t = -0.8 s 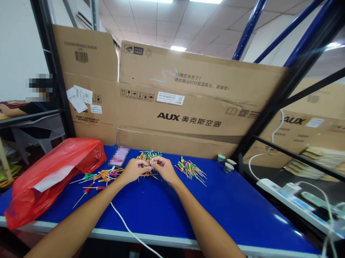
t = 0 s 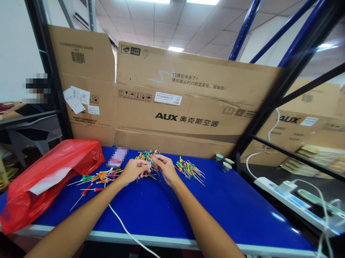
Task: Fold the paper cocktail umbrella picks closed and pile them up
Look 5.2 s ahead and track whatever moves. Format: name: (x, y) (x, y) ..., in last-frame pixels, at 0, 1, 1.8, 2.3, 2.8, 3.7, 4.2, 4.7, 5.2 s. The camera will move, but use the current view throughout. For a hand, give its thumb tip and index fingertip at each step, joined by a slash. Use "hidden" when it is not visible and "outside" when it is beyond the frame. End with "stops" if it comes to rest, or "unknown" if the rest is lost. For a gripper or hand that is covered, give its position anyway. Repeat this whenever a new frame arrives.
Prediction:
orange paper umbrella pick: (152, 162) (169, 150) (176, 158) hidden hidden hidden hidden hidden hidden
yellow paper umbrella pick: hidden hidden hidden (143, 163) (155, 165) (145, 154) (150, 161) stops
left hand: (151, 165)/(152, 166) (147, 164)/(147, 164) (139, 166)/(138, 168) (144, 160)/(144, 164) (149, 169)/(151, 168) (145, 158)/(147, 159) (150, 164)/(150, 166) (152, 167)/(152, 170) (149, 164)/(149, 167)
right hand: (153, 158)/(151, 157) (166, 153)/(166, 154) (174, 157)/(174, 159) (159, 158)/(157, 153) (152, 166)/(152, 165) (149, 187)/(148, 184) (153, 161)/(152, 162) (153, 163)/(153, 166) (156, 163)/(156, 165)

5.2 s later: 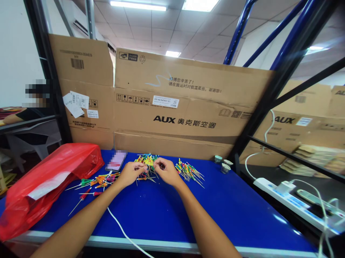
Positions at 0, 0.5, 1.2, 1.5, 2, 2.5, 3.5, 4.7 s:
yellow paper umbrella pick: (149, 163) (148, 162) (145, 157) (144, 157) (150, 163) (149, 161) (145, 166) (148, 168)
right hand: (155, 165)/(155, 168) (154, 164)/(154, 168) (149, 164)/(145, 163) (148, 163)/(147, 160) (151, 164)/(150, 159) (150, 164)/(151, 164) (144, 169)/(142, 171) (151, 168)/(150, 170)

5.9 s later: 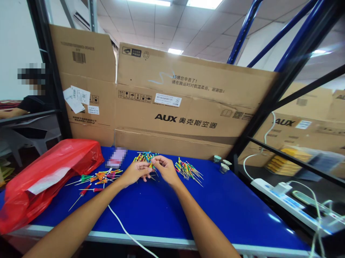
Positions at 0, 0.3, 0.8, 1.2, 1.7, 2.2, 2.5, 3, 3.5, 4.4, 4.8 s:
yellow paper umbrella pick: (151, 166) (150, 164) (150, 165) (150, 166) (167, 152) (179, 160) hidden hidden hidden hidden hidden
orange paper umbrella pick: hidden hidden hidden hidden hidden hidden (148, 171) (148, 168) (149, 169) (152, 165) (152, 165)
left hand: (153, 169)/(154, 168) (152, 168)/(152, 172) (151, 167)/(150, 169) (151, 168)/(148, 170) (149, 167)/(149, 168) (146, 177)/(146, 176) (148, 172)/(148, 171) (149, 168)/(149, 164) (148, 170)/(148, 166) (147, 167)/(148, 165) (147, 167)/(148, 166)
right hand: (153, 160)/(152, 161) (153, 159)/(150, 163) (151, 163)/(149, 168) (150, 164)/(148, 169) (165, 156)/(163, 158) (178, 162)/(179, 163) (152, 170)/(150, 168) (148, 171)/(148, 174) (148, 170)/(147, 168) (157, 164)/(157, 165) (158, 165)/(158, 166)

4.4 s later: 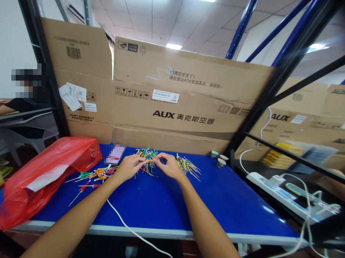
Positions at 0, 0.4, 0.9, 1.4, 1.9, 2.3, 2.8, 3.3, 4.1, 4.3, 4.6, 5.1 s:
orange paper umbrella pick: (150, 161) (150, 161) (146, 157) (149, 161) (148, 158) (148, 158) (148, 158) (147, 154) (150, 157) (150, 156) (148, 155) (142, 159)
left hand: (145, 163)/(147, 161) (145, 163)/(146, 162) (144, 160)/(144, 159) (149, 163)/(150, 164) (147, 160)/(146, 163) (148, 162)/(148, 165) (149, 165)/(149, 164) (147, 161)/(147, 161) (150, 163)/(151, 166) (150, 163)/(151, 166) (149, 161)/(150, 162) (144, 154)/(144, 155)
right hand: (155, 159)/(155, 161) (157, 160)/(156, 162) (151, 176)/(149, 178) (151, 161)/(150, 164) (153, 160)/(152, 162) (153, 159)/(152, 161) (152, 159)/(153, 162) (152, 158)/(151, 158) (150, 158)/(149, 153) (150, 158)/(149, 155) (150, 156)/(149, 160) (142, 165)/(143, 167)

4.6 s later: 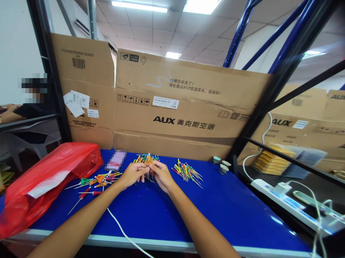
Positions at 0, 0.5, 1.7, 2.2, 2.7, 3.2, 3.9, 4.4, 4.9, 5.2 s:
orange paper umbrella pick: (149, 161) (143, 165) (138, 160) (147, 168) (149, 170) (150, 170) (149, 169) (148, 169) (150, 168) (151, 167)
left hand: (149, 167)/(150, 168) (145, 160)/(145, 160) (143, 161)/(141, 162) (148, 169)/(145, 169) (150, 175)/(148, 175) (151, 176)/(148, 175) (151, 174)/(148, 174) (152, 173)/(146, 172) (152, 172)/(152, 171) (152, 171)/(152, 174)
right hand: (150, 162)/(149, 166) (143, 171)/(144, 174) (147, 185)/(145, 186) (151, 170)/(150, 171) (153, 166)/(152, 168) (153, 166)/(151, 167) (151, 167)/(150, 168) (150, 167)/(149, 165) (151, 163)/(151, 165) (154, 160)/(151, 163)

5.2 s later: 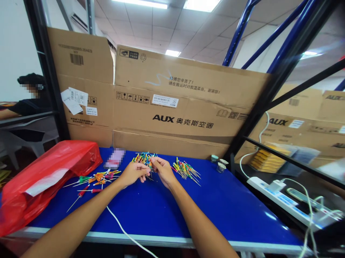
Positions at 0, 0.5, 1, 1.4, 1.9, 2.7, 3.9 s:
orange paper umbrella pick: (150, 165) (150, 163) (148, 166) (168, 152) (178, 161) hidden hidden
left hand: (151, 169)/(151, 172) (150, 167)/(149, 170) (150, 168)/(148, 170) (147, 171)/(148, 169) (145, 175)/(148, 172) (147, 177)/(148, 175) (116, 154)/(119, 148)
right hand: (153, 158)/(150, 161) (152, 160)/(149, 163) (149, 164)/(148, 169) (166, 155)/(164, 156) (175, 162)/(177, 164) (155, 172)/(155, 173) (160, 167)/(160, 170)

